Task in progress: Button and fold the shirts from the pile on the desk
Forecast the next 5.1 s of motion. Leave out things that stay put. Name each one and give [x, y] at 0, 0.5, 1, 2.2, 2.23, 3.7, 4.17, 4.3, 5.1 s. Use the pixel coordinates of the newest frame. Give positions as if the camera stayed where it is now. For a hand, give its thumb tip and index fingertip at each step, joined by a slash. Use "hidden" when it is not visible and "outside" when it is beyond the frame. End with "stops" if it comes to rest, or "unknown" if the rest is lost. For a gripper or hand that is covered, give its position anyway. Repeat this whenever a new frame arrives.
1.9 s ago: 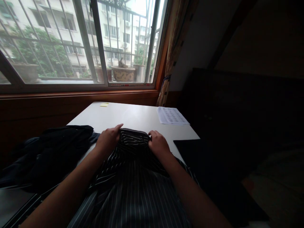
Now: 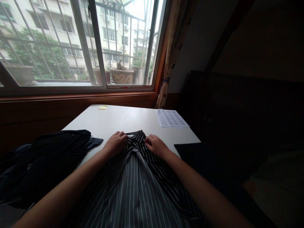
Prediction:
black shirt with white stripes: [135, 188] [135, 191] [135, 193] [134, 192] [134, 192] [133, 194] [131, 195] [131, 195] [132, 193]
left hand: [126, 142]/[128, 140] [124, 169]/[128, 166] [137, 178]/[141, 174] [134, 156]/[133, 156] [133, 155]/[133, 155] [135, 156]/[134, 155] [135, 155]/[134, 151] [134, 153]/[133, 151] [135, 157]/[133, 155]
right hand: [147, 145]/[145, 144] [151, 168]/[149, 161] [153, 158]/[153, 160] [142, 153]/[141, 154] [142, 152]/[141, 153] [145, 157]/[143, 159] [141, 149]/[142, 150] [141, 150]/[141, 151] [139, 154]/[138, 154]

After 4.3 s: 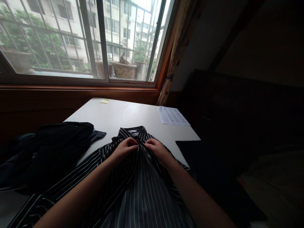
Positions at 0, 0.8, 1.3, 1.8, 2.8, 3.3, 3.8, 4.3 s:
right hand: [145, 144]/[145, 145] [143, 148]/[142, 148] [142, 151]/[140, 150] [141, 152]/[139, 149] [141, 150]/[139, 148] [141, 151]/[139, 148] [142, 150]/[140, 150] [141, 151]/[139, 151]

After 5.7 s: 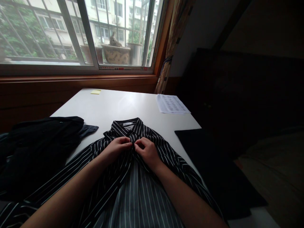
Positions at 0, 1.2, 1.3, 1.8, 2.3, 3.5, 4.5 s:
left hand: [134, 144]/[132, 145] [133, 143]/[129, 142] [133, 143]/[129, 143] [132, 143]/[128, 144] [129, 141]/[130, 140] [126, 158]/[128, 158] [129, 154]/[129, 157]
right hand: [136, 145]/[135, 147] [136, 144]/[134, 145] [136, 144]/[135, 146] [136, 144]/[135, 145] [140, 139]/[138, 142] [137, 157]/[136, 157] [138, 150]/[137, 150]

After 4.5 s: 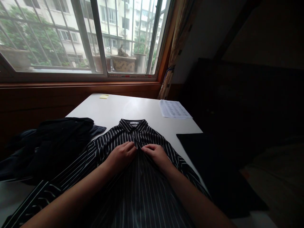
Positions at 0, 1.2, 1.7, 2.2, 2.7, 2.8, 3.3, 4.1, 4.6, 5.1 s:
left hand: [134, 152]/[134, 155] [138, 156]/[137, 157] [138, 156]/[137, 158] [138, 157]/[137, 157] [137, 159]/[138, 156] [136, 159]/[138, 157] [138, 155]/[135, 155] stops
right hand: [143, 148]/[141, 149] [142, 151]/[139, 152] [142, 151]/[140, 153] [142, 151]/[139, 153] [140, 153]/[139, 155] [140, 154]/[139, 156] [139, 154]/[138, 155] [138, 156]/[138, 157] stops

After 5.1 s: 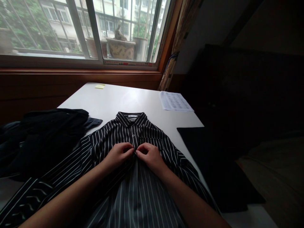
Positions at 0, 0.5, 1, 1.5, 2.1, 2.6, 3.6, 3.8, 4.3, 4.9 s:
left hand: [135, 150]/[135, 152] [134, 149]/[133, 153] [133, 149]/[131, 150] [131, 152]/[138, 145] [133, 146]/[138, 138] [129, 143]/[134, 140] [128, 157]/[126, 158] [131, 154]/[130, 155] [142, 158]/[140, 159] [142, 158]/[138, 162]
right hand: [138, 152]/[137, 152] [138, 151]/[138, 152] [140, 147]/[139, 149] [141, 153]/[141, 154] [156, 185]/[154, 181] [147, 165]/[147, 160] [148, 153]/[146, 154] [148, 152]/[147, 154] [148, 153]/[146, 152] [147, 155]/[144, 155]

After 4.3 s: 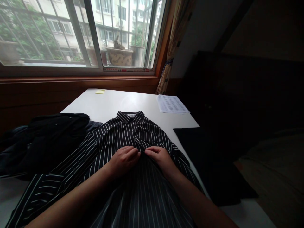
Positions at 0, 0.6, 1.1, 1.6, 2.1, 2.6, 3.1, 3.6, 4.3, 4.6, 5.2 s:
right hand: [145, 151]/[144, 151] [144, 153]/[142, 154] [145, 154]/[142, 154] [143, 156]/[141, 156] [142, 158]/[141, 156] [144, 155]/[142, 155] [145, 156]/[141, 155] [144, 159]/[140, 155] stops

